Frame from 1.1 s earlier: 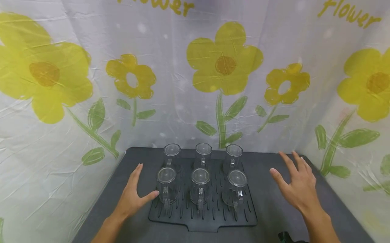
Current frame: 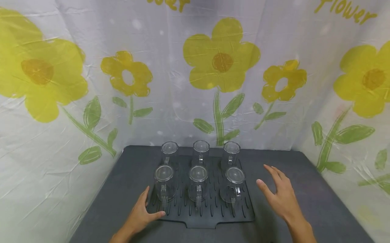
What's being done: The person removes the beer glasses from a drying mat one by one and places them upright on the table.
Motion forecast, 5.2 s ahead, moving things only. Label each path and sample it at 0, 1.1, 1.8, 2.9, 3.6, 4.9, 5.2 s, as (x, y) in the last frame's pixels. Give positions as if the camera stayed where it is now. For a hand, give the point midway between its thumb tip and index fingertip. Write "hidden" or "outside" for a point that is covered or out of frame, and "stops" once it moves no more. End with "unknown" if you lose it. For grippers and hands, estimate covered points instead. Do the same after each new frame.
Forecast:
clear beer glass with handle: (233, 185) (233, 185) (233, 185) (232, 184) (237, 178) (246, 171) (245, 170)
right hand: (257, 172) (243, 189) (233, 195) (233, 196) (238, 189) (233, 190) (233, 191)

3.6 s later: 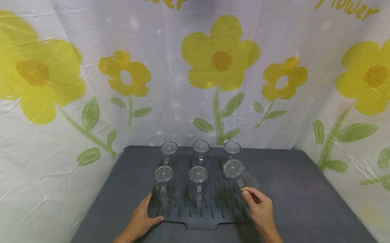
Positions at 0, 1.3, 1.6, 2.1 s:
clear beer glass with handle: (238, 178) (246, 171) stops
left hand: (154, 204) (148, 200) (139, 184) (156, 171)

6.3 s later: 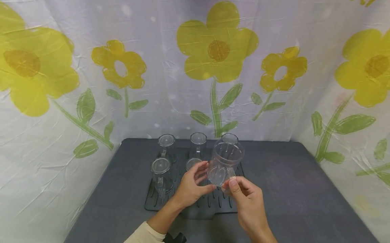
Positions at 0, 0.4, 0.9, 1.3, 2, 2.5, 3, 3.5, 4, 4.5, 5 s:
clear beer glass with handle: (225, 163) (229, 159) (246, 153) (259, 145) (268, 141) (268, 142) (266, 144) (263, 148) (261, 151) (259, 153) (258, 153)
left hand: (208, 172) (201, 169) (178, 160) (161, 159) (143, 170) (147, 181) (152, 190) (153, 194) unknown
right hand: (224, 181) (228, 178) (244, 170) (257, 161) (266, 153) (266, 152) (264, 152) (262, 155) (259, 157) stops

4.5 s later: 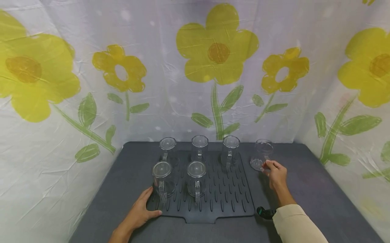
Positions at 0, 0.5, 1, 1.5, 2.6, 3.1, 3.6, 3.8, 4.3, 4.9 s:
right hand: (260, 161) (262, 161) (276, 160) (275, 165) (222, 182) (207, 185) (201, 187) (198, 187) (191, 191) (192, 192)

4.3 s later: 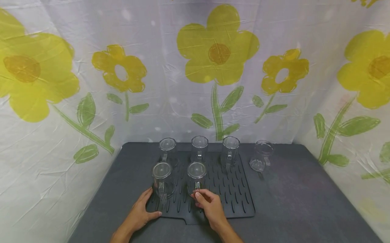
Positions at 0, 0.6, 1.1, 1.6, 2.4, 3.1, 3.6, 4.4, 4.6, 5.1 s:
clear beer glass with handle: (197, 180) (199, 180) (207, 178) (218, 175) (223, 174) (227, 176) (226, 177) (222, 180) (222, 181) (217, 176)
right hand: (191, 192) (193, 193) (202, 190) (208, 190) (212, 193) (215, 198) (213, 201) (209, 207) (209, 208) (231, 188)

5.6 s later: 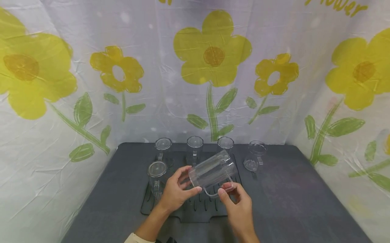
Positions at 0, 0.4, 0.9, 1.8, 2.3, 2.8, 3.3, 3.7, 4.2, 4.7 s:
clear beer glass with handle: (212, 171) (211, 173) (210, 174) (229, 166) (245, 158) (262, 150) (280, 147) (286, 144) (288, 145) (284, 150)
left hand: (193, 176) (197, 180) (200, 183) (190, 173) (155, 163) (135, 172) (139, 188) (143, 196) (146, 201) (147, 201)
right hand: (217, 187) (218, 185) (208, 191) (223, 184) (239, 176) (256, 166) (273, 159) (280, 157) (284, 155) (283, 159)

